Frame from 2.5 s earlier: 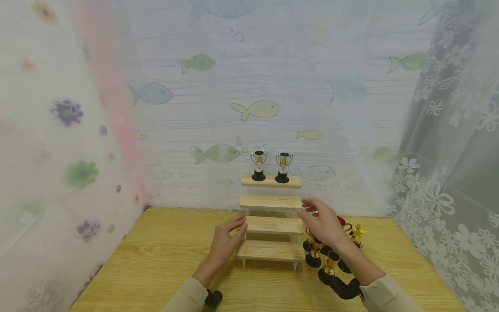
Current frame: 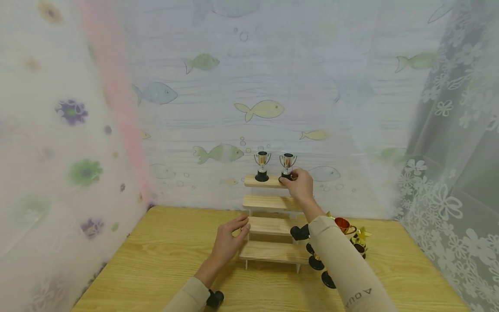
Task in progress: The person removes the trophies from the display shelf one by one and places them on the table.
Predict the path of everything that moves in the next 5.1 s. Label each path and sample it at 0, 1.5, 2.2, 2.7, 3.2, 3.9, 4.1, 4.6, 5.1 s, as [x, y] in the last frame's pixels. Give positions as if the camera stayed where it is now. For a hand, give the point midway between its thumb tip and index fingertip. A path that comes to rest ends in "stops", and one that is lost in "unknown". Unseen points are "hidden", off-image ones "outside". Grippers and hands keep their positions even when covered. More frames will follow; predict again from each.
small silver trophy: [287, 168] [289, 171] [291, 176] [291, 183] [290, 187] [289, 194] [289, 195] [290, 199] [288, 203]
right hand: [282, 175] [284, 180] [287, 186] [286, 192] [285, 197] [285, 203] [285, 206] [285, 209] [283, 213]

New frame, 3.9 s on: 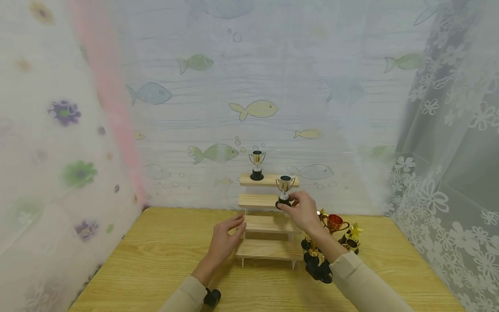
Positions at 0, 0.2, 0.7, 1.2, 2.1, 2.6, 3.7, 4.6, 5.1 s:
small silver trophy: [284, 192] [284, 193] [284, 197] [283, 201] [281, 208] [279, 213] [273, 224] [267, 232] [264, 235]
right hand: [280, 201] [279, 204] [280, 207] [278, 211] [275, 217] [273, 224] [268, 234] [261, 241] [258, 245]

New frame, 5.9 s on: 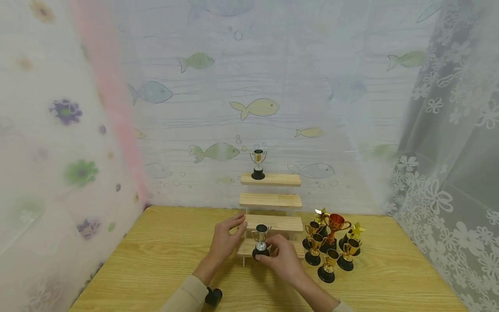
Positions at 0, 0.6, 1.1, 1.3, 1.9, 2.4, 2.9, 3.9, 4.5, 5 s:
small silver trophy: [261, 243] [256, 250] [250, 257] [248, 260] [243, 267] [241, 275] [240, 280] stops
right hand: [256, 251] [251, 260] [246, 269] [244, 272] [238, 278] [238, 286] [235, 290] [247, 278] [255, 254] [262, 225]

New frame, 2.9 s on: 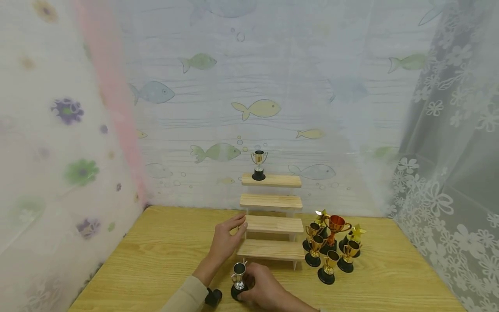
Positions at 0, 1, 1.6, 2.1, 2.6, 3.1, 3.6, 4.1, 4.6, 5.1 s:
right hand: [235, 291] [247, 279] [255, 255] [262, 226] [261, 198] [262, 178] [258, 172] stops

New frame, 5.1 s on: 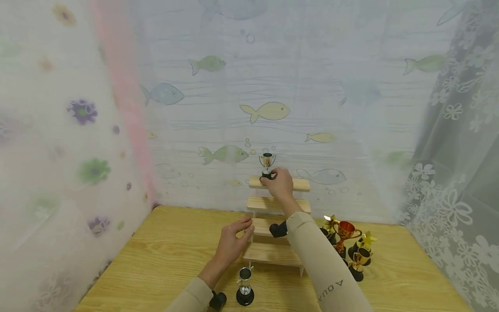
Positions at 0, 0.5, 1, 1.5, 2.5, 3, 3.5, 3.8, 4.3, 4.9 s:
small silver trophy: [267, 167] [267, 168] [268, 168] [270, 171] [273, 176] [274, 178] [274, 182] [276, 185] [278, 191] [285, 200]
right hand: [264, 176] [263, 177] [262, 178] [264, 183] [268, 188] [269, 190] [270, 194] [271, 197] [271, 204] [278, 216]

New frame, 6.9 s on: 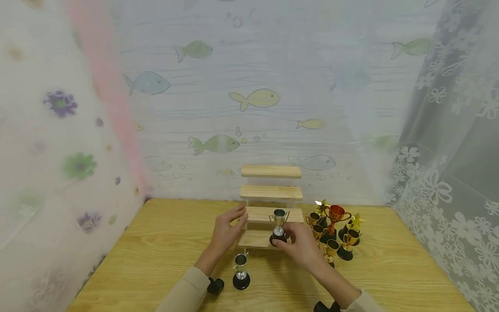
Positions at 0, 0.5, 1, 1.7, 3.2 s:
small silver trophy: [278, 227] [278, 240] [275, 255] [275, 269] [275, 270]
left hand: [246, 211] [246, 211] [246, 212] [246, 212] [207, 213]
right hand: [272, 239] [272, 250] [271, 265] [269, 279] unknown

